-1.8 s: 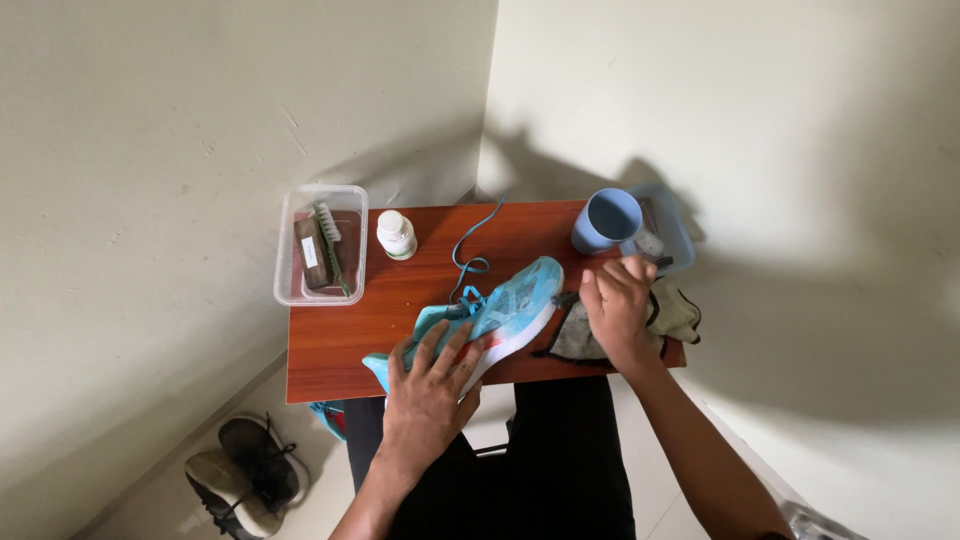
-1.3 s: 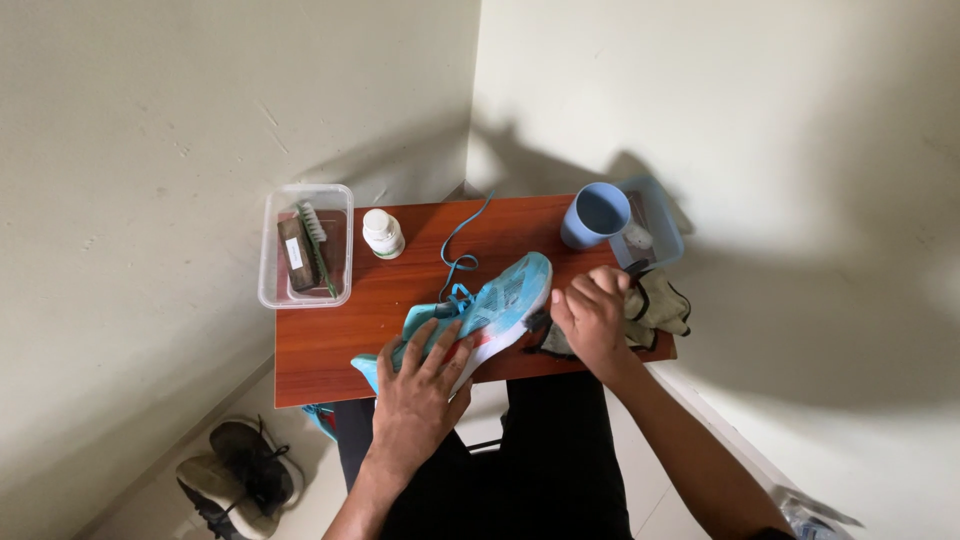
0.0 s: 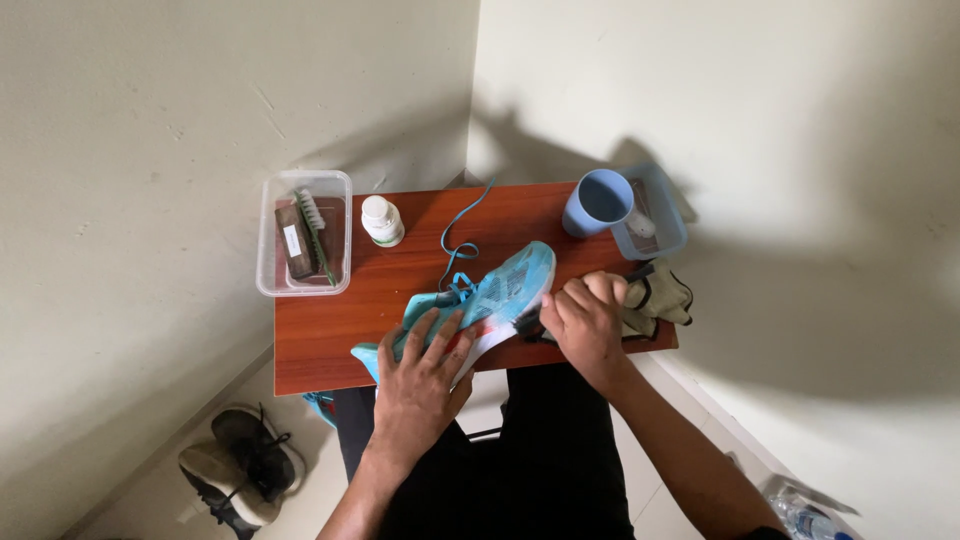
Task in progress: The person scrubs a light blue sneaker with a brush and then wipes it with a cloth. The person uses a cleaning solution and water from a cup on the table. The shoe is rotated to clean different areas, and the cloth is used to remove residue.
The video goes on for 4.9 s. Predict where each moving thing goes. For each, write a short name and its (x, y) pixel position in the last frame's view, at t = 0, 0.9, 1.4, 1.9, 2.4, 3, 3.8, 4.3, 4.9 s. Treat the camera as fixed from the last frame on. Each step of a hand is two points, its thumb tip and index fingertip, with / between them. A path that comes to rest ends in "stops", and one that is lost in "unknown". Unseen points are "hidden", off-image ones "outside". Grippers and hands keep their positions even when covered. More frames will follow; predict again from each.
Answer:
thin black brush: (579, 300) (602, 262) (608, 267) (601, 291) (586, 301) (601, 259) (611, 269) (602, 284) (610, 273)
left hand: (472, 372)/(476, 326) (470, 373)/(472, 329) (471, 374)/(475, 327) (477, 371)/(478, 332) (471, 366)/(477, 325) (474, 375)/(483, 327) (454, 385)/(473, 337) stops
right hand: (548, 291)/(564, 314) (584, 247)/(591, 274) (592, 250)/(599, 280) (575, 279)/(585, 307) (549, 294)/(567, 310) (579, 244)/(587, 271) (590, 253)/(603, 282) (577, 271)/(596, 298) (589, 260)/(603, 288)

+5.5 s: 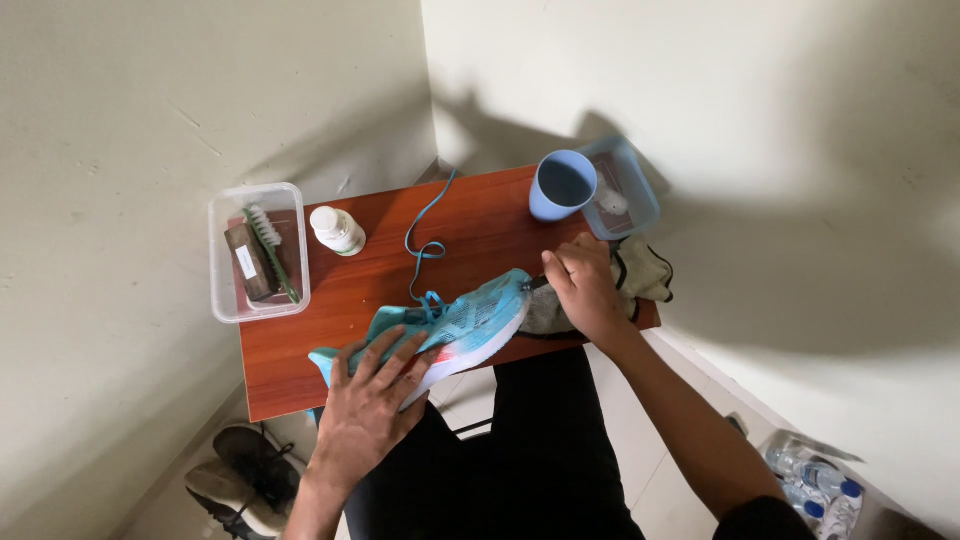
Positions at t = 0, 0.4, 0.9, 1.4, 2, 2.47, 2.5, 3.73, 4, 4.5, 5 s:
thin black brush: (571, 268) (574, 267) (578, 267) (567, 275) (589, 262) (585, 272) (580, 276) (581, 273) (563, 295) (631, 205) (628, 188)
left hand: (427, 389)/(439, 344) (425, 389)/(438, 342) (426, 390)/(439, 342) (426, 393)/(437, 345) (427, 395)/(440, 344) (428, 396)/(440, 346) (428, 397)/(440, 347) (425, 388)/(437, 340) (425, 388)/(436, 340) (418, 382)/(425, 340) (419, 376)/(424, 332)
right hand: (548, 252)/(569, 283) (551, 254)/(568, 283) (553, 255)/(570, 284) (541, 260)/(556, 291) (558, 250)/(579, 279) (540, 264)/(563, 293) (534, 268)/(557, 295) (563, 261)/(569, 292) (536, 282)/(552, 305) (604, 190)/(614, 200) (598, 171)/(612, 180)

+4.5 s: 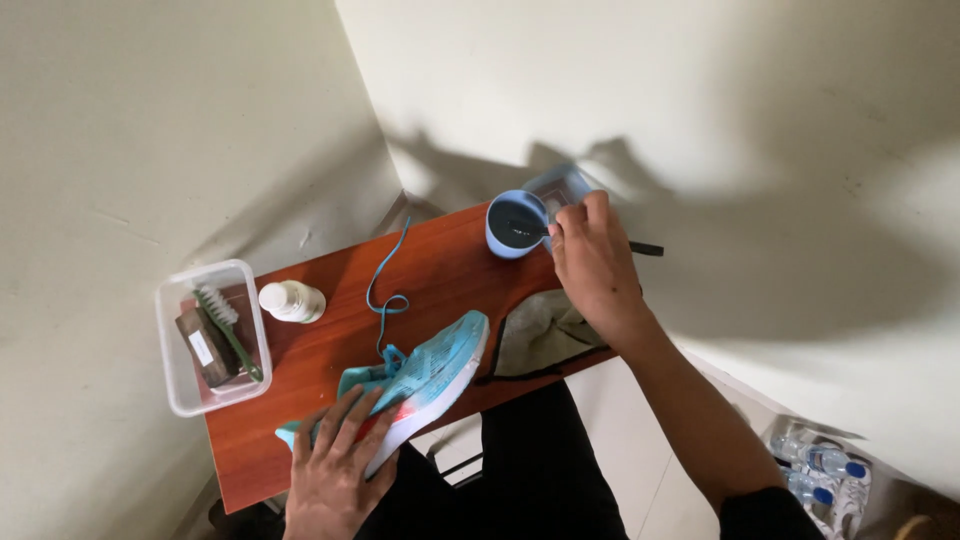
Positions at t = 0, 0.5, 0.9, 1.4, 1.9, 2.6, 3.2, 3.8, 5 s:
thin black brush: (585, 239) (578, 224) (545, 302) (530, 320) (541, 304) (533, 327) (544, 296) (535, 313) (523, 368)
right hand: (556, 227)/(567, 235) (546, 211)/(561, 217) (517, 298)/(545, 320) (500, 328)/(525, 344) (517, 303)/(543, 325) (501, 329)/(518, 344) (524, 286)/(545, 310) (517, 303)/(542, 327) (489, 376)/(510, 397)

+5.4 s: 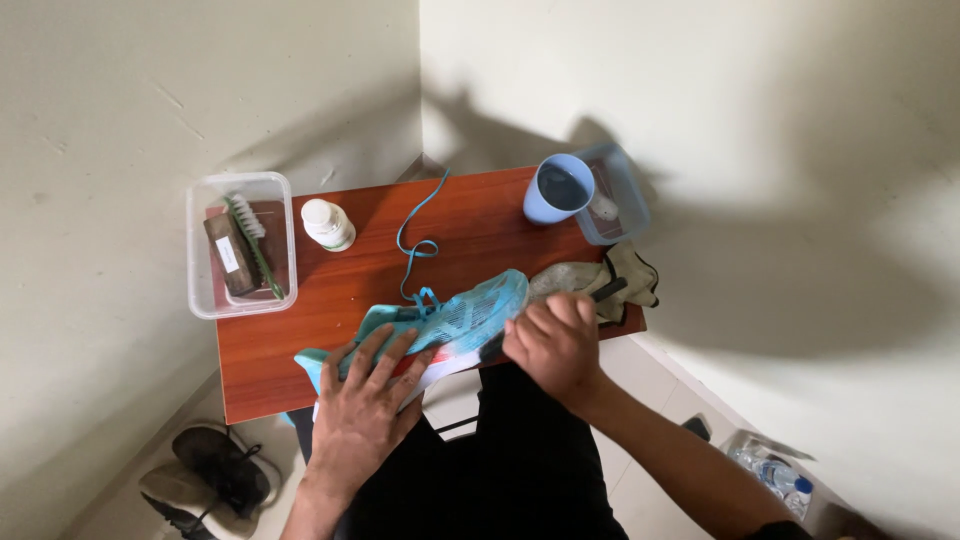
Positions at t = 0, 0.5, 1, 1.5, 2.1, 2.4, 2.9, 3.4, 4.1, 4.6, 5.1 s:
thin black brush: (552, 316) (546, 306) (520, 310) (534, 309) (577, 306) (550, 334) (535, 344) (537, 336) (562, 299) (531, 306) (508, 318)
right hand: (515, 314)/(531, 335) (504, 300)/(525, 325) (476, 306)/(500, 332) (486, 306)/(506, 326) (537, 294)/(554, 325) (508, 329)/(524, 346) (490, 339)/(508, 360) (491, 334)/(510, 355) (509, 295)/(534, 322) (482, 304)/(504, 326) (460, 314)/(484, 340)

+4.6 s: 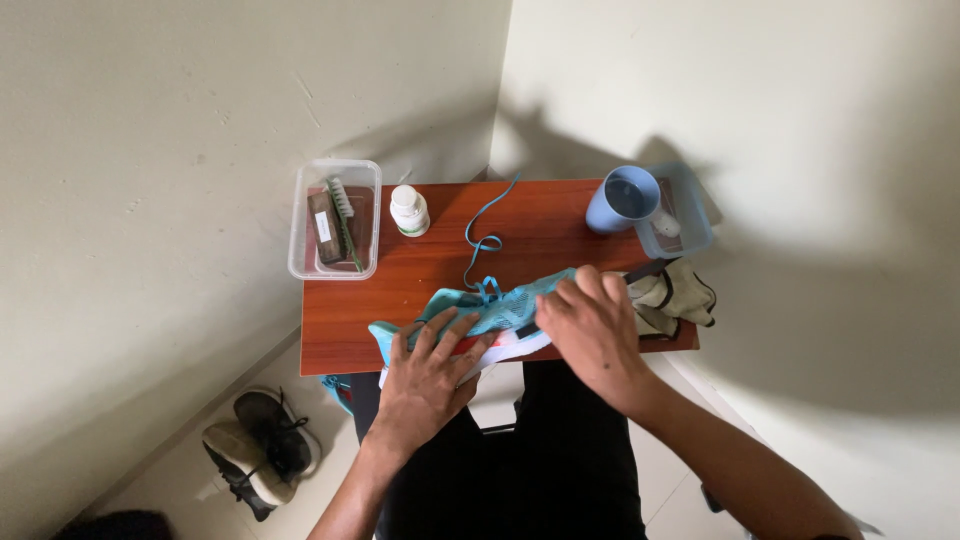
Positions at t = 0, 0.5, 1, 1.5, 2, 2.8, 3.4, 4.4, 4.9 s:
light blue sneaker: (486, 321) (485, 321) (485, 322) (485, 320) (484, 319) (482, 316) (482, 316) (467, 307) (467, 312)
thin black brush: (591, 299) (567, 308) (609, 297) (620, 303) (607, 322) (641, 269) (632, 262) (529, 257) (422, 254)
left hand: (476, 379)/(494, 333) (474, 378)/(493, 336) (480, 381)/(501, 332) (479, 379)/(499, 329) (487, 371)/(485, 318) (485, 367)/(482, 317) (485, 369)/(481, 317) (471, 344)/(460, 305) (429, 310)/(414, 276)
right hand: (544, 292)/(562, 315) (522, 298)/(542, 326) (565, 289)/(584, 314) (582, 294)/(600, 320) (564, 316)/(584, 340) (617, 252)/(630, 283) (588, 254)/(606, 281) (543, 268)/(525, 249) (421, 272)/(421, 250)

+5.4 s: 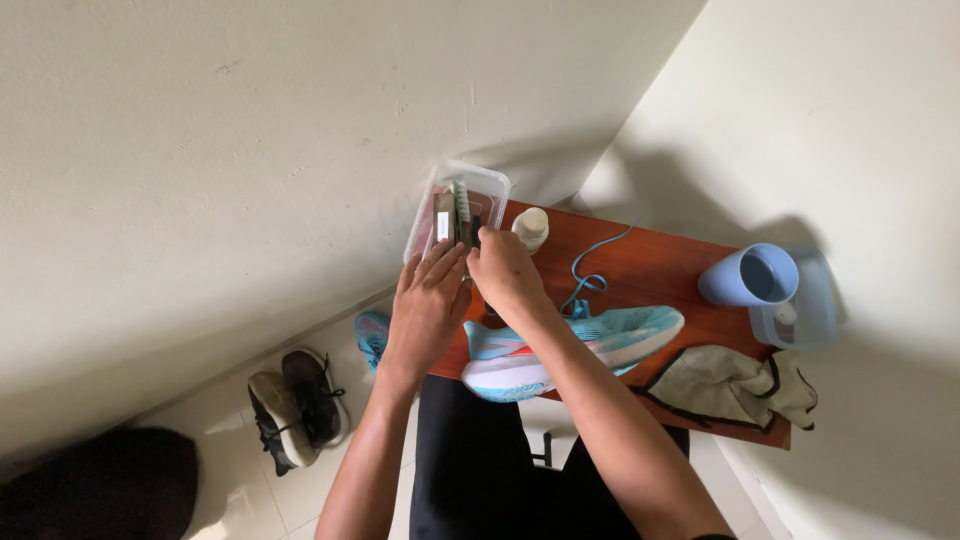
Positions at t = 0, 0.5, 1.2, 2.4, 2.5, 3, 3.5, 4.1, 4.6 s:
grey-green cloth with black trim: (727, 388) (727, 388) (763, 384) (737, 395) (750, 396) (752, 395) (672, 357) (683, 354) (686, 353)
left hand: (469, 283)/(469, 258) (475, 285)/(475, 262) (687, 409)/(690, 403) (645, 420)/(644, 420) (659, 419)/(657, 422) (640, 385)/(633, 397) (594, 325)/(581, 309) (584, 378)/(591, 317) (585, 380)/(591, 323)
right hand: (475, 249)/(482, 249) (482, 255)/(485, 250) (711, 395)/(712, 387) (707, 435)/(701, 428) (722, 428)/(718, 427) (756, 392)/(760, 399) (669, 298)/(675, 273) (568, 414)/(581, 358) (597, 384)/(615, 334)

